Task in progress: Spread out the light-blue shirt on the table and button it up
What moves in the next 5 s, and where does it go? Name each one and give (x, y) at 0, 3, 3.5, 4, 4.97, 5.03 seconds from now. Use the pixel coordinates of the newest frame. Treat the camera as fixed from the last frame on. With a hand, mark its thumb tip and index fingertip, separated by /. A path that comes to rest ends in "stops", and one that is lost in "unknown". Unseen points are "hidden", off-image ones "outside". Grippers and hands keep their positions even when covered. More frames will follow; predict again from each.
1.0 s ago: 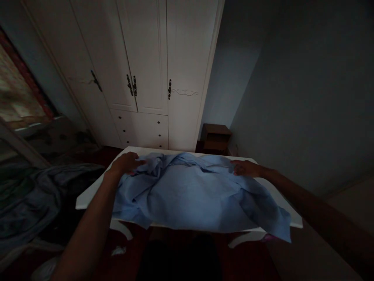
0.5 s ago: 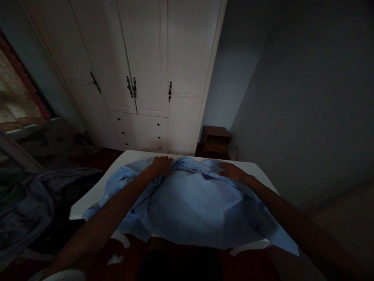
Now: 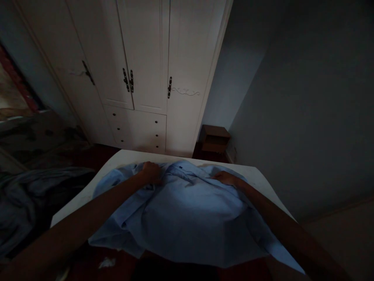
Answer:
left hand: (164, 184)/(159, 176) (112, 213)/(116, 203) (167, 241)/(167, 225) (170, 233)/(166, 215) (123, 246)/(105, 236) (125, 241)/(102, 233)
right hand: (211, 179)/(213, 184) (278, 216)/(276, 215) (186, 280)/(179, 242) (212, 241)/(208, 225) (202, 232)/(208, 207) (200, 235)/(208, 208)

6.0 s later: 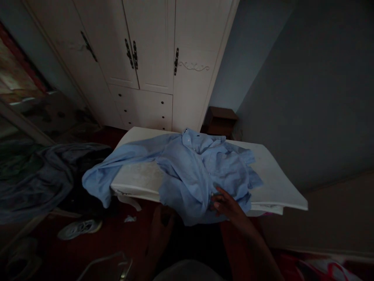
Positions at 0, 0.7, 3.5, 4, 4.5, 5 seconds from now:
light-blue shirt: (198, 172) (197, 176) (189, 180) (193, 180) (196, 177) (206, 179)
left hand: (172, 213)/(169, 207) (157, 218)/(158, 209) (163, 206)/(157, 207) unknown
right hand: (217, 202)/(215, 187) (223, 179)/(226, 181) (189, 125)/(191, 126) (189, 129)/(191, 130) (220, 187)/(215, 184) (178, 255)/(172, 242)

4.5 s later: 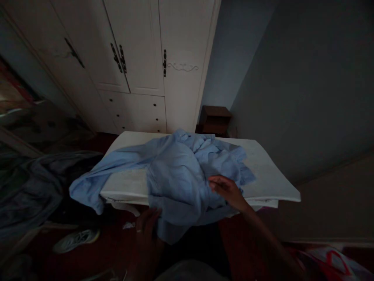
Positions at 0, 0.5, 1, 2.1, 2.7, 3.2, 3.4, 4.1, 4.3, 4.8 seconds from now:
light-blue shirt: (187, 178) (197, 179) (194, 179) (193, 177) (188, 180) (184, 179) (181, 183) (189, 179) (189, 178) (192, 177)
right hand: (211, 186)/(207, 183) (172, 259)/(166, 246) (188, 214)/(211, 192) (175, 207)/(176, 214) (181, 234)/(183, 250) (159, 211)/(158, 219) (164, 234)/(157, 234) outside (209, 261)/(204, 248) (241, 213)/(245, 200)

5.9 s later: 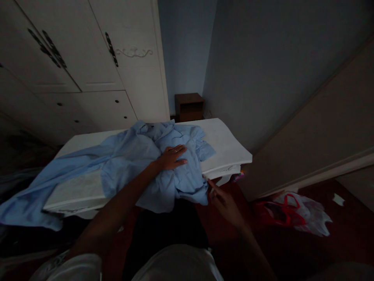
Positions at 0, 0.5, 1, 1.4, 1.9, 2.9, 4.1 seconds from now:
left hand: (186, 161)/(187, 149) (186, 161)/(187, 150) (186, 161)/(187, 149) (176, 161)/(174, 150) (140, 194)/(151, 189) (134, 138)/(138, 131) (133, 125)/(135, 125)
right hand: (211, 195)/(207, 180) (220, 204)/(213, 203) outside (209, 212)/(202, 208) (187, 160)/(185, 159) (160, 123)/(165, 119) (150, 122)/(145, 123)

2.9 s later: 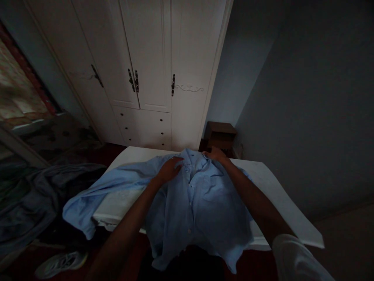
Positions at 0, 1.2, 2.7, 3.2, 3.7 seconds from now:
light-blue shirt: (193, 203) (188, 199) (190, 195) (189, 199) (187, 198)
left hand: (181, 165)/(184, 159) (177, 148)/(177, 149) (174, 143)/(173, 146) (149, 165)/(148, 162) (144, 154)/(142, 154)
right hand: (203, 153)/(207, 149) (193, 150)/(187, 149) (198, 145)/(199, 143) (230, 174)/(229, 164) (239, 186)/(240, 184)

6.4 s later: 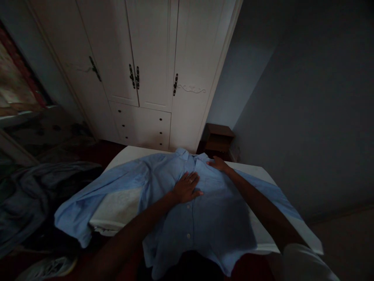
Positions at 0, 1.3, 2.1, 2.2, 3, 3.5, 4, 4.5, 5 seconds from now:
left hand: (202, 194)/(200, 178) (186, 154)/(185, 152) (183, 152)/(182, 151) (182, 151)/(182, 150) (179, 157)/(179, 154) (184, 232)/(179, 220) (176, 228)/(176, 231) (174, 217)/(172, 219) (183, 272)/(177, 267)
right hand: (205, 164)/(208, 158) (203, 155)/(204, 153) (201, 156)/(202, 151) (198, 159)/(199, 153) (202, 169)/(201, 162) (217, 233)/(212, 226) (218, 236)/(215, 240) (234, 225)/(230, 229) (196, 268)/(189, 249)

